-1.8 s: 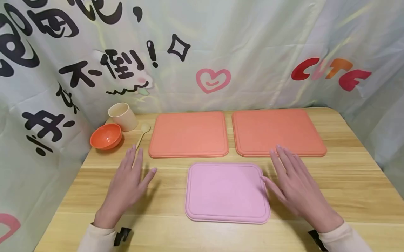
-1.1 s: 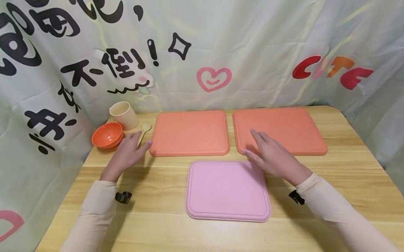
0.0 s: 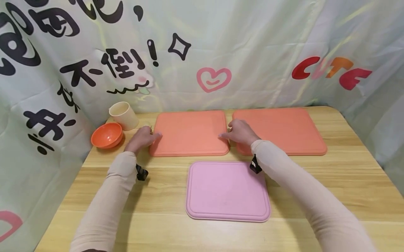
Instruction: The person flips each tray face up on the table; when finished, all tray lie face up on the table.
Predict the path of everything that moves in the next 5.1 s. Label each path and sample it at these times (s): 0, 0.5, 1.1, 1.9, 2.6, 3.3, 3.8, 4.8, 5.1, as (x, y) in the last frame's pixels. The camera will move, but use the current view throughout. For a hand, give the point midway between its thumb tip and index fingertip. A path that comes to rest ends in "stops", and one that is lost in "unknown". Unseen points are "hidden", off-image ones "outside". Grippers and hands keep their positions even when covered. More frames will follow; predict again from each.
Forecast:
orange tray: (190, 133) (190, 133) (190, 133) (190, 132) (191, 132) (191, 131) (192, 128) (192, 117) (191, 113)
left hand: (159, 136) (161, 136) (162, 135) (162, 134) (162, 134) (162, 133) (162, 130) (157, 118) (155, 113)
right hand: (229, 136) (225, 132) (224, 132) (224, 131) (224, 130) (226, 129) (229, 127) (232, 113) (232, 111)

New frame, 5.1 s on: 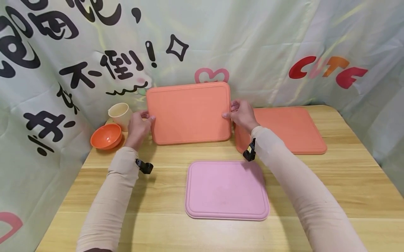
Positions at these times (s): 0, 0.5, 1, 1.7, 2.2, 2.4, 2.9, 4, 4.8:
orange tray: (190, 113) (189, 111) (188, 110) (188, 110) (189, 111) (189, 112) (190, 115) (192, 125) (192, 128)
left hand: (154, 114) (152, 112) (151, 111) (150, 112) (153, 114) (153, 115) (153, 119) (153, 127) (156, 135)
right hand: (230, 110) (230, 110) (230, 109) (229, 112) (231, 113) (232, 114) (234, 117) (238, 123) (232, 127)

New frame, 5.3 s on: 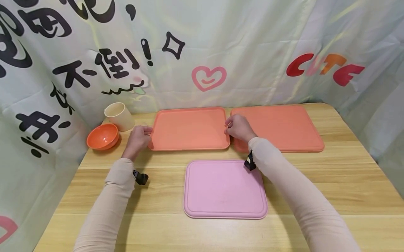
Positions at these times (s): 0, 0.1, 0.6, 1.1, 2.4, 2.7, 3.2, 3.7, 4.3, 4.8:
left hand: (153, 137) (153, 138) (154, 135) (161, 138) (185, 183) (189, 184) (190, 180) (189, 180) (191, 182) (190, 177)
right hand: (229, 129) (228, 129) (228, 129) (237, 131) (258, 174) (258, 174) (255, 176) (258, 177) (258, 179) (259, 172)

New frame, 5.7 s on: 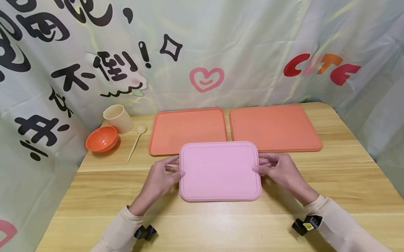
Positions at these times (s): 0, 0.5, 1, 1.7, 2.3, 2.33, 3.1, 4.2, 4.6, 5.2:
pink tray: (220, 172) (219, 165) (219, 162) (219, 161) (220, 162) (220, 162) (221, 168) (219, 178) (219, 181) (218, 182)
left hand: (185, 166) (183, 162) (181, 161) (180, 162) (179, 164) (179, 165) (181, 173) (182, 183) (183, 188) (182, 184)
right hand: (258, 163) (260, 161) (262, 162) (263, 165) (266, 165) (266, 165) (268, 170) (261, 178) (258, 181) (262, 181)

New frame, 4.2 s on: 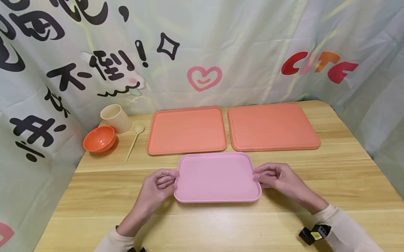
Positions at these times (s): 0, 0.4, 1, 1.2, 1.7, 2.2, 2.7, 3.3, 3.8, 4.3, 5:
orange tray: (273, 127) (273, 127) (273, 127) (273, 127) (273, 127) (273, 127) (273, 127) (272, 126) (272, 126) (271, 124) (273, 117)
left hand: (180, 182) (181, 187) (180, 183) (182, 169) (209, 136) (229, 130) (235, 131) (239, 131) (237, 132) (237, 130) (240, 121)
right hand: (259, 176) (256, 180) (260, 180) (268, 174) (289, 143) (303, 126) (302, 126) (305, 122) (305, 121) (304, 117) (307, 110)

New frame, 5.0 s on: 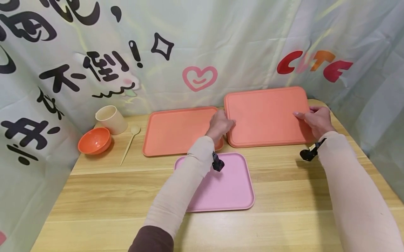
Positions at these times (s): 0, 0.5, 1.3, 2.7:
orange tray: (269, 117) (269, 114) (271, 108) (274, 102)
left hand: (236, 121) (231, 114) (232, 110) (231, 107)
right hand: (303, 109) (306, 105) (312, 102) (318, 100)

